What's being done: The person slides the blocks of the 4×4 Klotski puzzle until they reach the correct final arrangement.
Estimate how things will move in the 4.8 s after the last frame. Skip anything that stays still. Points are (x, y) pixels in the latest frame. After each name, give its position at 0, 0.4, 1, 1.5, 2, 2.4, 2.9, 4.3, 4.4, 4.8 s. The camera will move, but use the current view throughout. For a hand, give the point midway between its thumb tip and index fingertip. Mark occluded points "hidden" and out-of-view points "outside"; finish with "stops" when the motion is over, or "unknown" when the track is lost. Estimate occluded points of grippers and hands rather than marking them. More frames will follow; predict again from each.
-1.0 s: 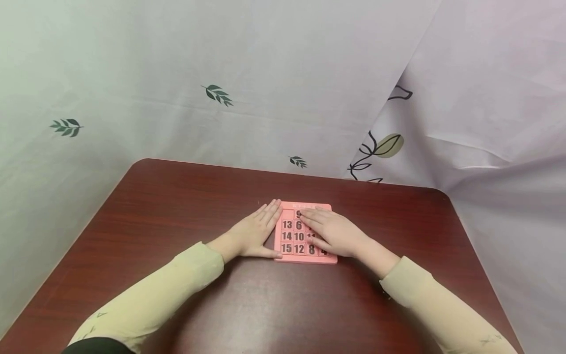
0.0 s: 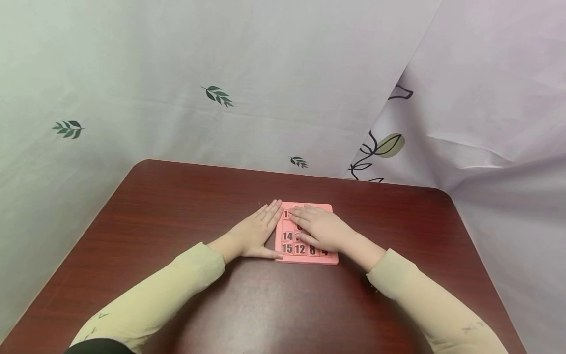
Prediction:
pink number 15 tile: (287, 249) (287, 249) (287, 249) (287, 249) (287, 248) (288, 237) stops
pink number 12 tile: (300, 249) (300, 249) (300, 249) (300, 249) (300, 249) (300, 249) (299, 250) (288, 248) stops
right hand: (288, 228) (290, 239) (289, 244) (288, 251) (289, 265) (288, 254) (306, 266) (290, 265) (292, 264) (315, 267)

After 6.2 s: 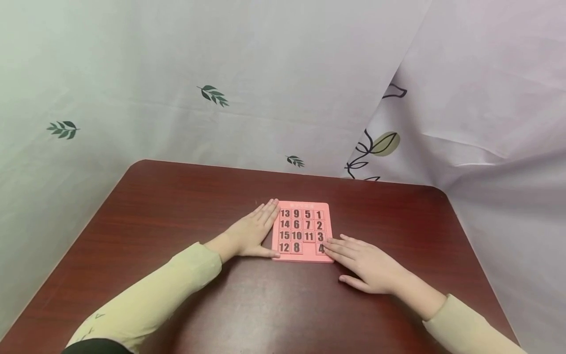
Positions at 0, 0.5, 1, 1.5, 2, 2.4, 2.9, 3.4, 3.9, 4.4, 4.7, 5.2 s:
pink number 4 tile: (321, 249) (309, 248) stops
pink number 3 tile: (320, 237) (320, 237) (320, 237) (321, 242) (321, 248) stops
pink number 2 tile: (319, 225) (319, 225) (319, 225) (319, 225) (319, 225) (319, 226) (321, 237) stops
right hand: (328, 267) (317, 268) (320, 256) (323, 259) (323, 261) (318, 241) (320, 254) (319, 239) (318, 231) (320, 243) (317, 234) (309, 230)

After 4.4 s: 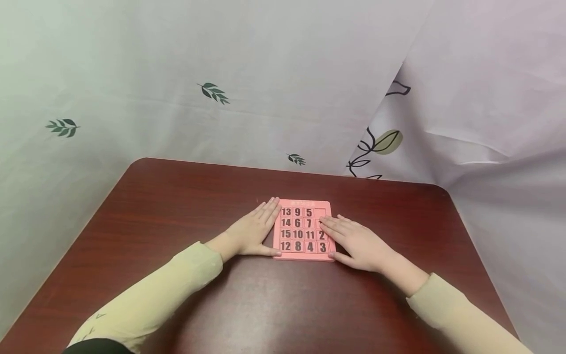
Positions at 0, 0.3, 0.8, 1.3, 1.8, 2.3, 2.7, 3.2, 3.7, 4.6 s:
pink number 5 tile: (309, 212) (309, 212) (310, 213) (311, 212) (320, 212) hidden hidden hidden hidden hidden
right hand: (321, 242) (318, 233) (310, 228) (310, 228) (317, 227) (306, 226) (294, 227) (297, 228) (301, 228) (284, 227)

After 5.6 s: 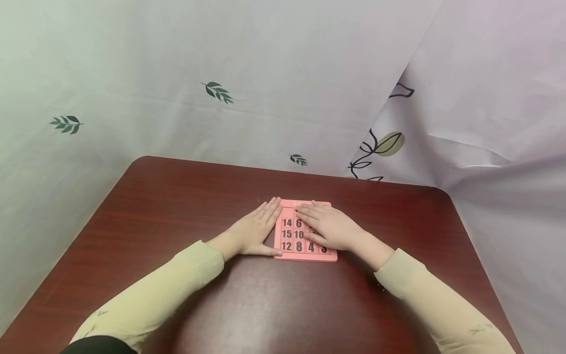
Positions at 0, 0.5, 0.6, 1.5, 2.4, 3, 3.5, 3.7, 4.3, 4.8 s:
pink number 15 tile: (287, 234) (287, 234) (287, 234) (287, 233) (288, 223) stops
pink number 12 tile: (287, 246) (287, 246) (287, 246) (287, 246) (287, 246) (287, 245) (287, 234) stops
right hand: (295, 226) (290, 240) (289, 240) (288, 245) (286, 239) (287, 263) (286, 249) (287, 248) (304, 264) (294, 265)

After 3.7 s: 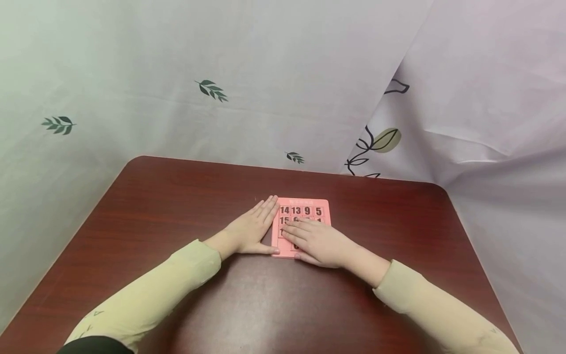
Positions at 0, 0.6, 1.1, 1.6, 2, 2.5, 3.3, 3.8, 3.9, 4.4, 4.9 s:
pink number 8 tile: (296, 246) (296, 245) (290, 245) (284, 245) stops
pink number 4 tile: hidden hidden hidden hidden (308, 245) (297, 244) stops
pink number 3 tile: hidden hidden hidden hidden hidden hidden (321, 245) (309, 245) stops
pink number 2 tile: (320, 233) (320, 233) (320, 233) (320, 233) (320, 233) (320, 233) (320, 233) (320, 233) (320, 233) (320, 233) (321, 246)
right hand: (284, 247) (301, 262) (292, 263) (287, 263) (312, 264) (304, 265) (325, 266) (314, 267) (314, 266) (321, 249) (323, 265)

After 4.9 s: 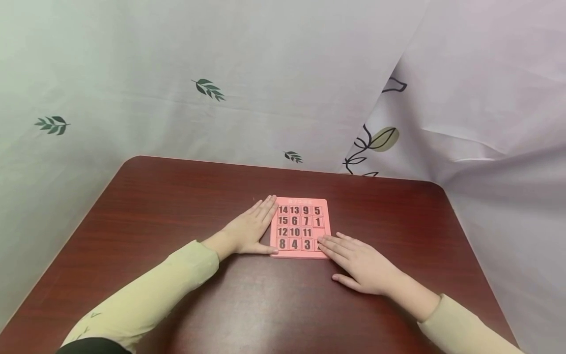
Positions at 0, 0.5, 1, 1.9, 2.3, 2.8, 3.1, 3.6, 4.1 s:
pink number 9 tile: (305, 210) (305, 210) (305, 210) (305, 210) (305, 210) (306, 210) (307, 210) (307, 210) (317, 210)
pink number 5 tile: (317, 210) (317, 210) (317, 210) (318, 211) (318, 221) stops
right hand: (322, 264) (319, 240) (320, 251) (317, 224) (319, 238) (307, 224) (305, 223) (309, 223) (312, 222)

